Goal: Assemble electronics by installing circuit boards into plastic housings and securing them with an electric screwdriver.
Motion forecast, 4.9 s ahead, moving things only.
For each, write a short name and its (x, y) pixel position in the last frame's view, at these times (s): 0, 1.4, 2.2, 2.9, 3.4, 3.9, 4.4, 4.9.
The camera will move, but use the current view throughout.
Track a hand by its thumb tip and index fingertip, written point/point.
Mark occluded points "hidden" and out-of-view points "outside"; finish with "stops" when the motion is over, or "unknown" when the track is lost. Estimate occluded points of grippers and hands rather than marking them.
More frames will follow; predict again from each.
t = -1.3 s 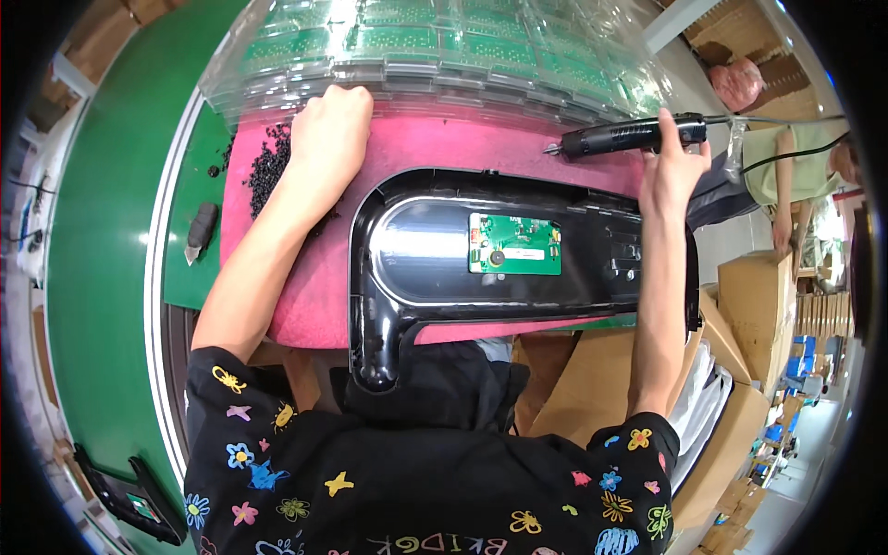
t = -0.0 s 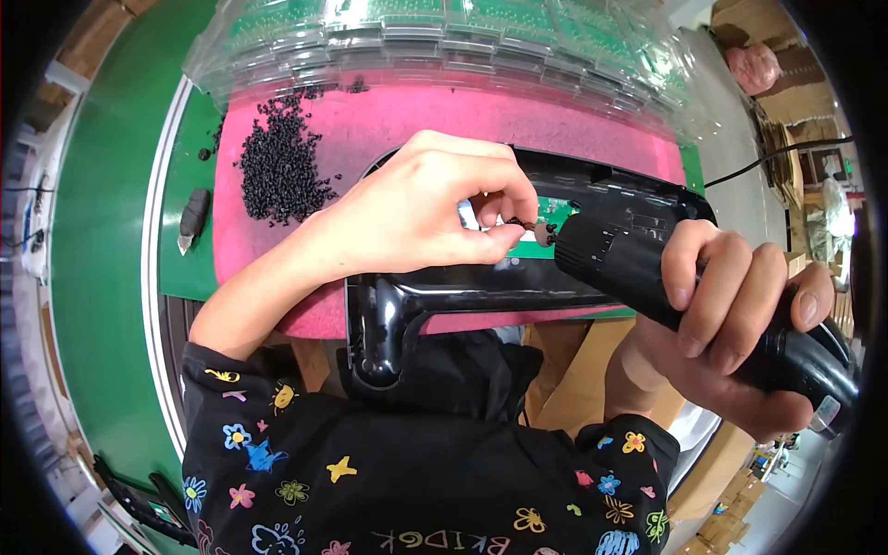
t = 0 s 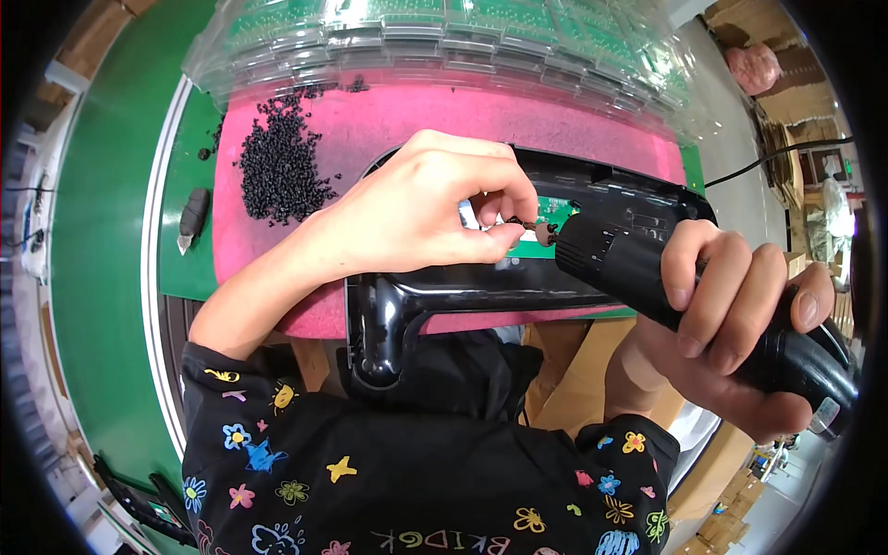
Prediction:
black electric screwdriver: (694, 294) (697, 197) (661, 219) (651, 212) (648, 183) (633, 166) (643, 204) (681, 253)
left hand: (507, 229)/(517, 213) (493, 240)/(491, 216) (497, 203)/(506, 176) (496, 202)/(500, 179) (474, 211)/(473, 194) (468, 202)/(466, 185) (480, 205)/(470, 191) (516, 231)/(533, 197)
right hand: (770, 466)/(807, 314) (716, 192)/(689, 146) (807, 385)/(790, 192) (807, 366)/(778, 178) (693, 194)/(618, 117) (645, 176)/(584, 110) (733, 249)/(646, 135) (805, 360)/(788, 235)

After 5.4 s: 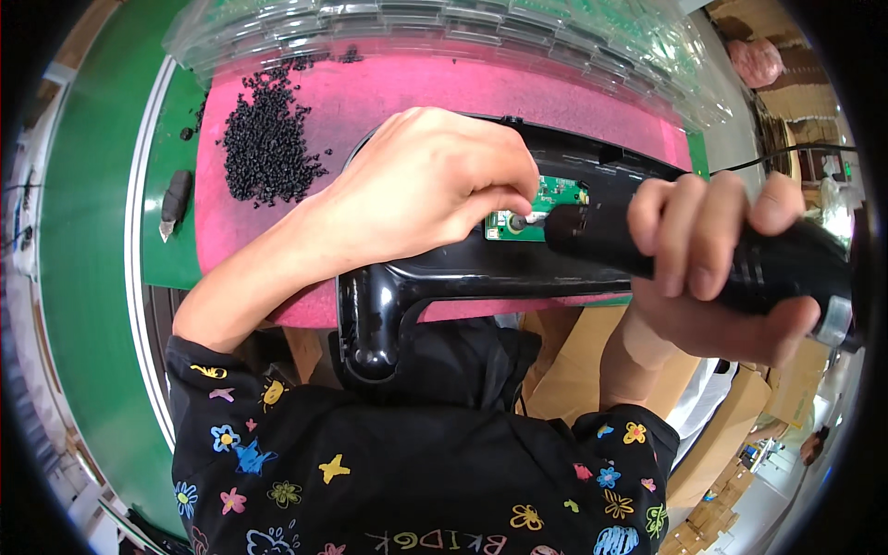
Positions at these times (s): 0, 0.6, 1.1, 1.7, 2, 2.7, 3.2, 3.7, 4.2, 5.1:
black electric screwdriver: (701, 257) (663, 245) (668, 240) (711, 286) (722, 295) (716, 237) (719, 220) (689, 125) stops
black plastic housing: (527, 244) (527, 244) (527, 244) (527, 244) (527, 244) (527, 244) (539, 220) (553, 217) (568, 214) (584, 230)
left hand: (511, 200)/(521, 185) (510, 181)/(495, 169) (494, 207)/(496, 185) (514, 225)/(519, 205) (526, 248)/(544, 192) (487, 143)/(484, 98) (473, 157)/(491, 114) unknown
right hand: (810, 367)/(775, 206) (650, 391)/(622, 199) (664, 397)/(589, 228) (791, 440)/(802, 280) (784, 442)/(797, 283) (749, 285)/(705, 207) (737, 282)/(681, 192) (747, 176)/(750, 143) unknown

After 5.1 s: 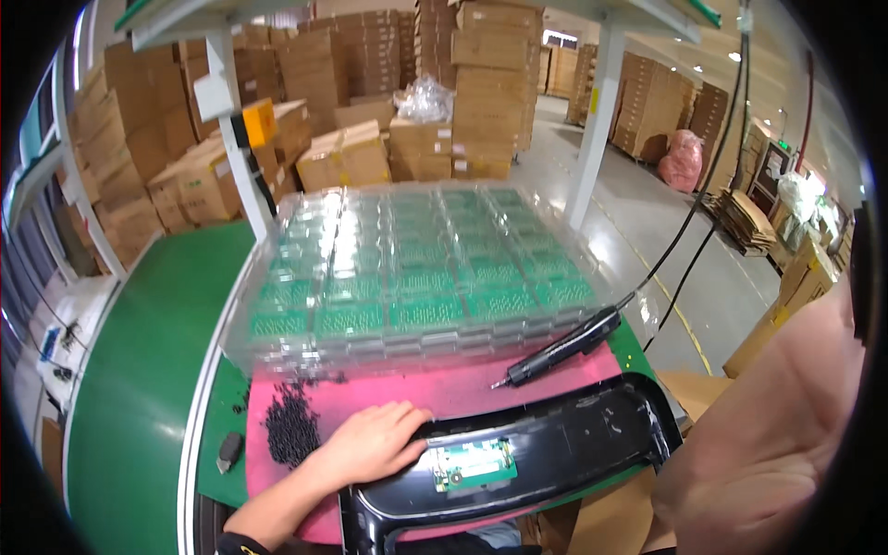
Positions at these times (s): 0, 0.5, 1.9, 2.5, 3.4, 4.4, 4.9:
black plastic housing: (513, 461) (508, 469) (112, 442) hidden hidden hidden hidden
green circuit board: (476, 463) (476, 463) (125, 445) hidden hidden hidden hidden
clear plastic tray: (413, 261) (413, 261) (413, 261) (402, 258) (479, 50) hidden hidden
left hand: (424, 444)/(425, 415) (429, 445)/(432, 414) (144, 490)/(143, 471) (142, 512)/(125, 495) outside (669, 535)/(673, 533) (661, 534)/(670, 533)

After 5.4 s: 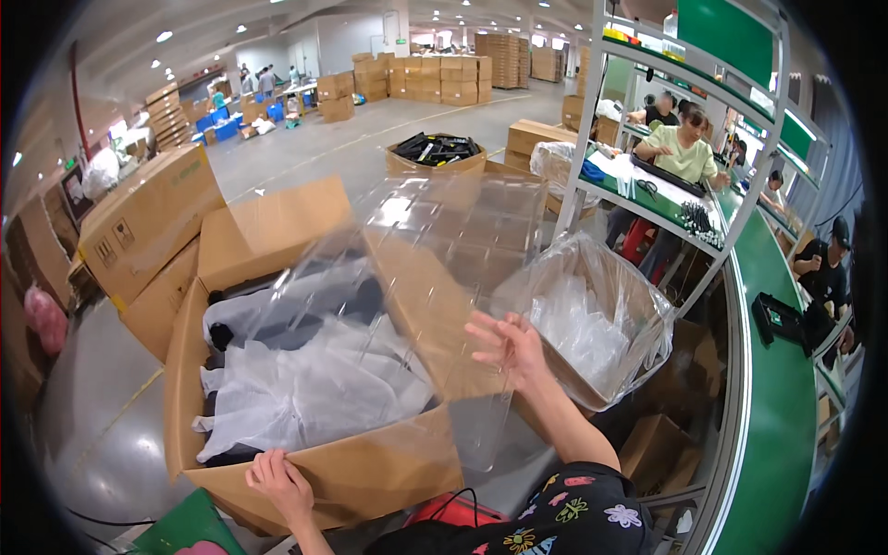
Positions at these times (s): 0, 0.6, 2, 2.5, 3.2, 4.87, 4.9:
clear plastic tray: (402, 305) (491, 187) hidden hidden hidden hidden hidden
black plastic housing: (294, 312) (294, 312) (188, 402) outside outside stops
left hand: (285, 464)/(282, 453) (297, 463)/(290, 451) (312, 537)/(254, 549) unknown
right hand: (499, 321)/(504, 321) (428, 220)/(430, 215) (104, 397)/(109, 366) outside unknown

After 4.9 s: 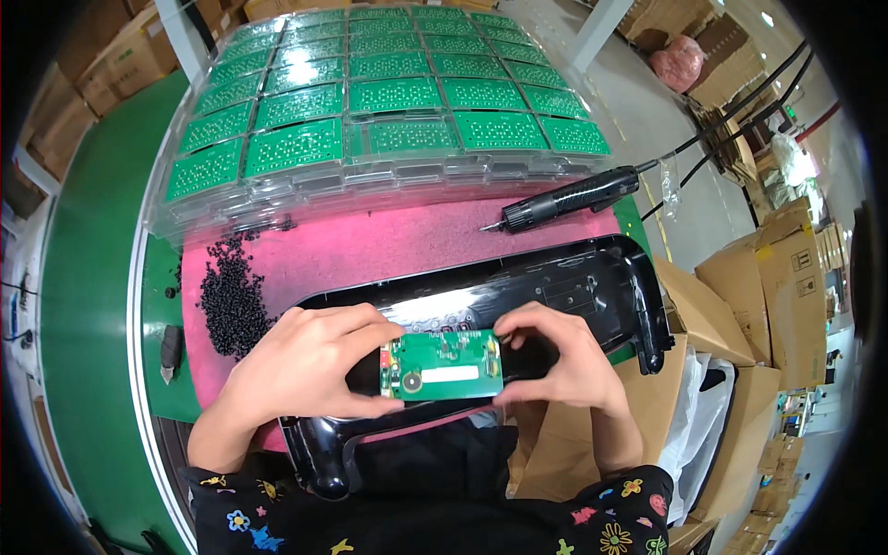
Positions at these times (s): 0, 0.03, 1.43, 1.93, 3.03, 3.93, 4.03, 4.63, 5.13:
black electric screwdriver: (569, 198) (569, 198) (569, 198) (569, 198) (560, 342) (555, 416) (552, 411) (539, 413) (592, 383)
black plastic housing: (479, 326) (479, 326) (479, 326) (479, 326) (479, 326) (479, 326) (479, 326) (479, 326) (444, 342)
green circuit board: (441, 365) (441, 361) (439, 341) (432, 339) stops
left hand: (393, 402)/(400, 338) (393, 399)/(397, 335) (399, 378)/(385, 323) (284, 302)/(275, 267) (375, 359)/(375, 351) (391, 360)/(383, 344) (389, 359)/(381, 344) (392, 388)/(387, 360) (330, 436)/(334, 425)
right hand: (500, 402)/(500, 335) (499, 394)/(499, 327) (496, 357)/(493, 306) (602, 234)/(628, 177) (689, 335)/(644, 300) (648, 508)/(639, 410) (636, 508)/(634, 408) (657, 496)/(629, 398) (673, 422)/(653, 352)

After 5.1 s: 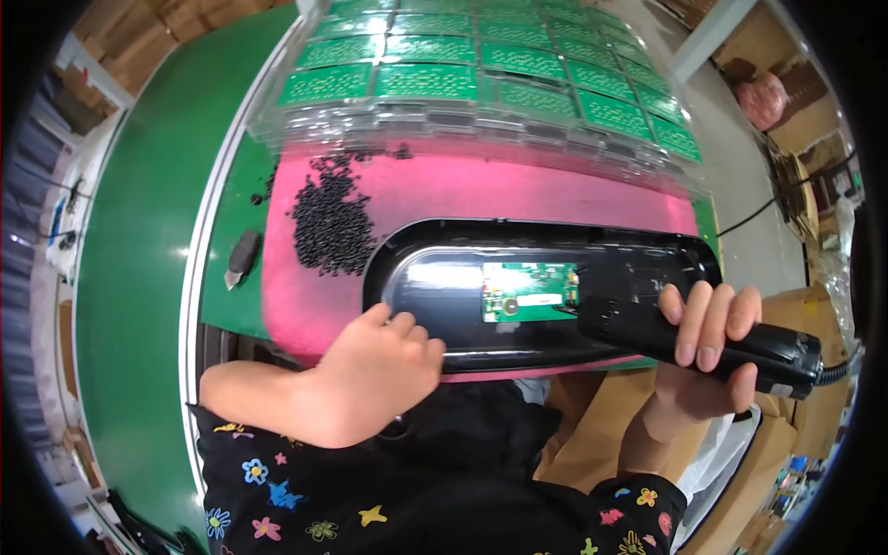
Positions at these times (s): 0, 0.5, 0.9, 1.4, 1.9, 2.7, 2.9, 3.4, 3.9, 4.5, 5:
black electric screwdriver: (694, 340) (702, 282) (691, 277) (684, 252) (686, 241) (683, 271) (691, 305) (678, 302) (644, 269) (626, 255) (641, 270)
left hand: (398, 371)/(405, 360) (367, 384)/(372, 375) (372, 377)/(375, 369) (391, 368)/(389, 354) (394, 370)/(400, 362) (492, 316)/(501, 302) (503, 308)/(513, 291) (503, 300)/(506, 275) (487, 243)/(481, 232) (485, 257)/(482, 243) (486, 271)/(487, 257)
right hand: (751, 391)/(739, 327) (711, 283)/(708, 244) (675, 270)/(683, 237) (672, 258)/(663, 222) (667, 242)/(651, 214) (642, 271)/(655, 235) (763, 322)/(736, 284) (756, 323)/(718, 252) (630, 262)/(618, 224) (528, 273)/(552, 234) (650, 282)/(623, 235)

